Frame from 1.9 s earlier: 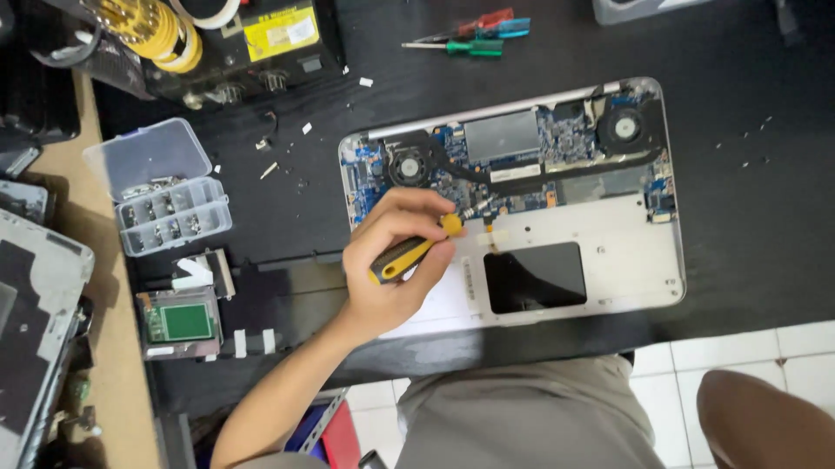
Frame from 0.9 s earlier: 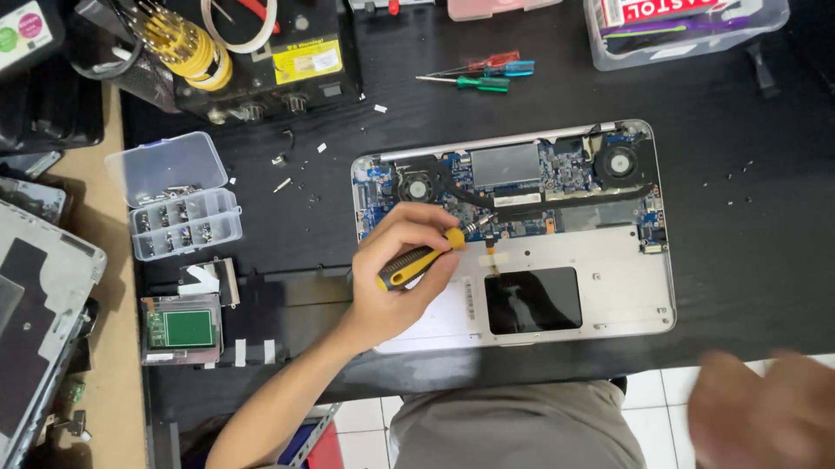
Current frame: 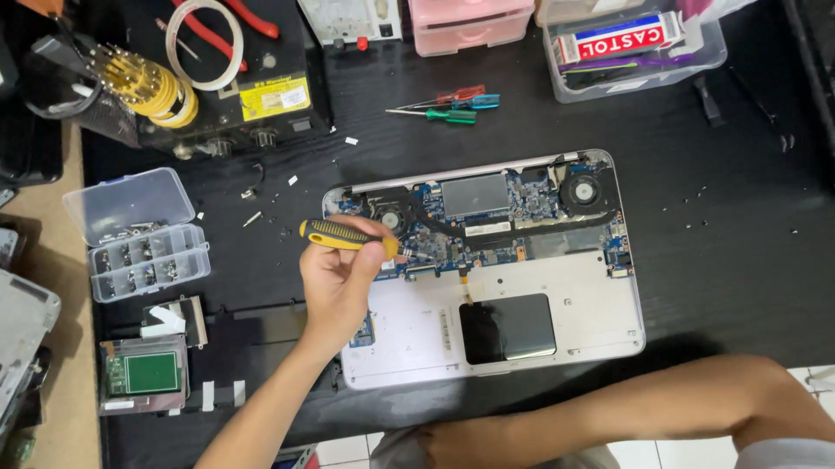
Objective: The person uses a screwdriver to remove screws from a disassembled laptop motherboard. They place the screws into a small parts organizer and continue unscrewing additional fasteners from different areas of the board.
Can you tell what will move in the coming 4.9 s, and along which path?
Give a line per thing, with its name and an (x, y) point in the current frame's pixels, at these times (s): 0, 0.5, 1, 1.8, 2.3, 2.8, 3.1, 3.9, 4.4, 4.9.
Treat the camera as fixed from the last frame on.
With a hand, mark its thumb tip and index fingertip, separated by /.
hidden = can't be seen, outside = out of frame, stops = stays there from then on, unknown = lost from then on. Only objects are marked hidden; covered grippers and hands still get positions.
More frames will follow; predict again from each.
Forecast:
yellow and black screwdriver: (357, 240) (443, 183) (409, 187) (452, 238) (454, 239) (457, 245) (464, 254) (474, 262) stops
left hand: (383, 244)/(381, 235) (466, 204)/(464, 181) (433, 208)/(429, 186) (472, 257)/(462, 247) (475, 259)/(465, 249) (477, 263)/(469, 253) (480, 271)/(474, 257) (472, 272)/(485, 260) (467, 269)/(476, 267) (463, 268)/(468, 280)

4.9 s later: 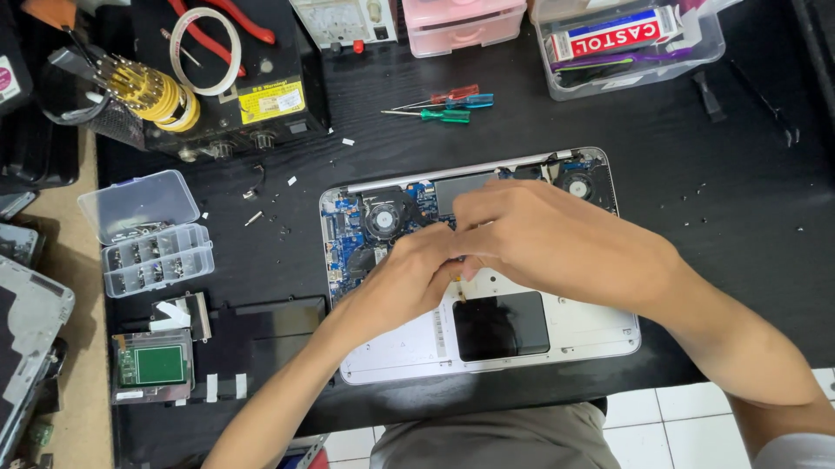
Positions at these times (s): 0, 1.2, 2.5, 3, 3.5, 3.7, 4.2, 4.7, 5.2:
left hand: (459, 259)/(464, 271) (473, 261)/(475, 251) (463, 262)/(481, 240) (467, 263)/(476, 253) (463, 260)/(471, 252) (469, 262)/(474, 241) (479, 264)/(471, 250) (479, 262)/(465, 251) (459, 261)/(470, 261)
right hand: (496, 237)/(453, 262) (458, 255)/(445, 238) (527, 234)/(448, 248) (525, 232)/(452, 245) (527, 257)/(454, 262) (467, 239)/(442, 239) (473, 246)/(461, 244) (487, 233)/(468, 245) (508, 240)/(447, 255)

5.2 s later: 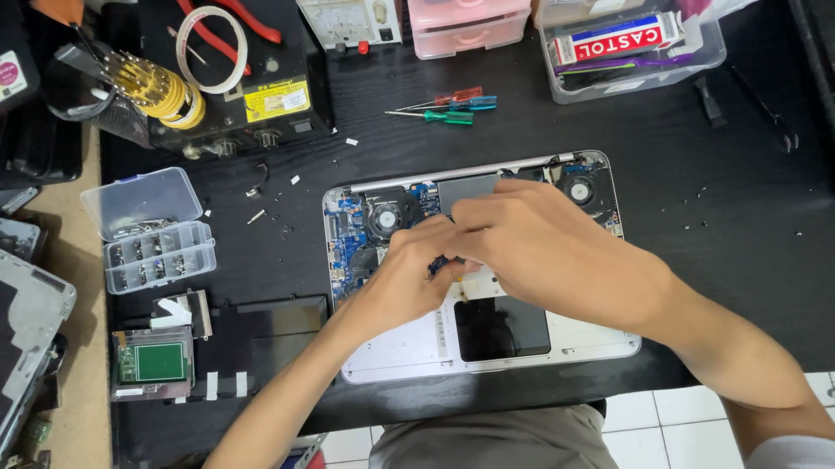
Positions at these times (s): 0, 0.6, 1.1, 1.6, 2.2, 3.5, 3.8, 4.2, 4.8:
left hand: (462, 261)/(473, 261) (484, 267)/(481, 255) (485, 276)/(479, 245) (483, 263)/(478, 250) (479, 262)/(482, 258) (476, 258)/(462, 253) (478, 260)/(474, 254) (476, 263)/(479, 256) (469, 263)/(465, 258)
right hand: (511, 240)/(451, 254) (520, 244)/(446, 256) (492, 240)/(487, 253) (511, 245)/(445, 247) (508, 238)/(475, 256) (467, 249)/(504, 256) (453, 265)/(509, 261) (509, 236)/(464, 250) (469, 263)/(492, 241)

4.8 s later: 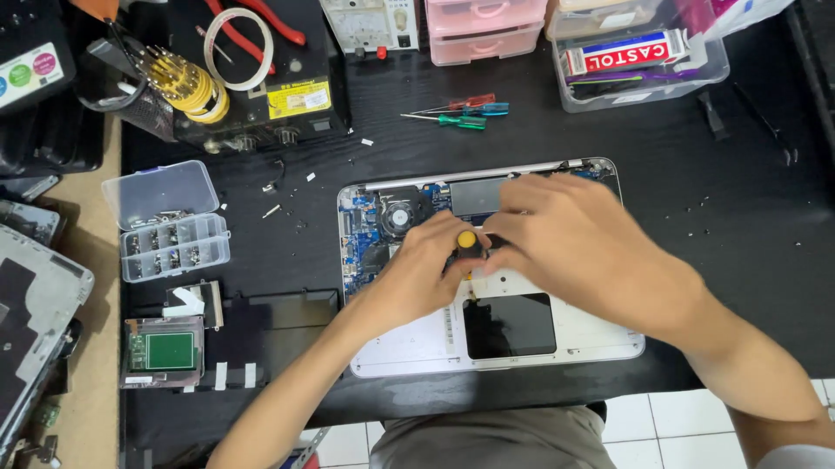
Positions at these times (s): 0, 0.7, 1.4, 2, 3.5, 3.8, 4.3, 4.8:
yellow and black screwdriver: (470, 246) (419, 221) (420, 223) (419, 221) (434, 228) (420, 218) (353, 192) (287, 168)
left hand: (482, 260)/(479, 255) (443, 231)/(447, 220) (444, 232)/(448, 222) (441, 231)/(445, 219) (458, 237)/(459, 226) (446, 224)/(446, 216) (382, 196)/(384, 188) (316, 169)/(318, 160)
right hand: (483, 259)/(506, 238) (499, 297)/(493, 267) (484, 258)/(497, 263) (489, 257)/(498, 257) (498, 272)/(498, 265) (485, 279)/(495, 275) (486, 261)/(492, 264) (488, 258)/(491, 255)

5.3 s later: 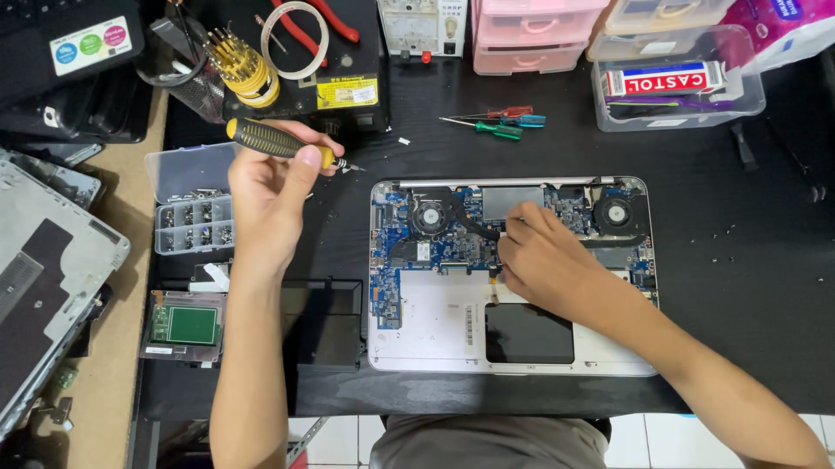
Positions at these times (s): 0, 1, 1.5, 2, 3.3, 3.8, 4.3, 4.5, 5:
yellow and black screwdriver: (287, 145) (502, 245) (502, 248) (521, 255) (519, 257) (521, 241) (523, 249) (520, 247) (520, 242)
left hand: (316, 145)/(320, 136) (517, 258)/(510, 253) (515, 258)/(508, 253) (524, 267)/(505, 262) (530, 275)/(526, 257) (524, 267)/(514, 254) stops
right hand: (509, 268)/(515, 264) (541, 225)/(542, 228) (541, 229)/(539, 230) (533, 259)/(526, 234) (523, 261)/(499, 249) (526, 252)/(504, 230) (516, 264)/(504, 237) (524, 246)/(498, 236) (527, 240)/(499, 227)

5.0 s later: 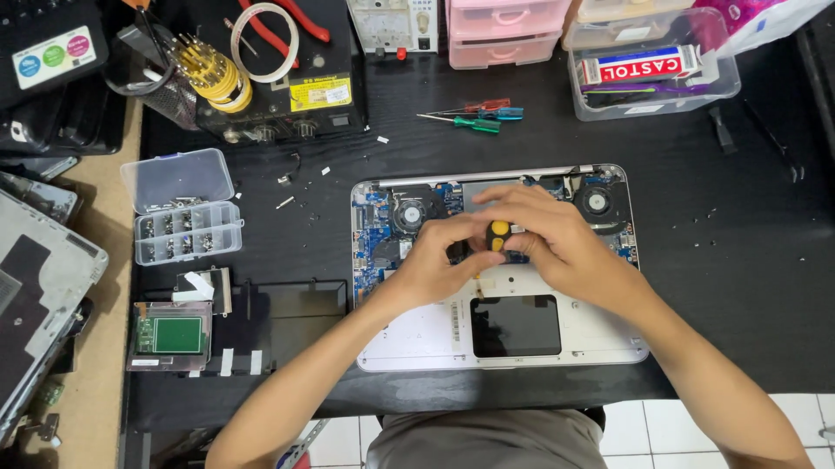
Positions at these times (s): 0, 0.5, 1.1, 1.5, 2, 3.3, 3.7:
yellow and black screwdriver: (497, 237) (479, 238) (466, 229) (450, 218) (451, 223) (460, 260) (463, 272)
left hand: (503, 261)/(493, 251) (501, 252)/(478, 245) (496, 245)/(480, 240) (478, 227)/(472, 222) (465, 232)/(475, 229) (491, 280)/(492, 278) (491, 282)/(492, 283)
right hand: (500, 235)/(472, 223) (502, 266)/(501, 243) (492, 262)/(509, 265) (496, 251)/(499, 250) (491, 248)/(493, 209) (496, 272)/(504, 248) (495, 273)/(499, 261)

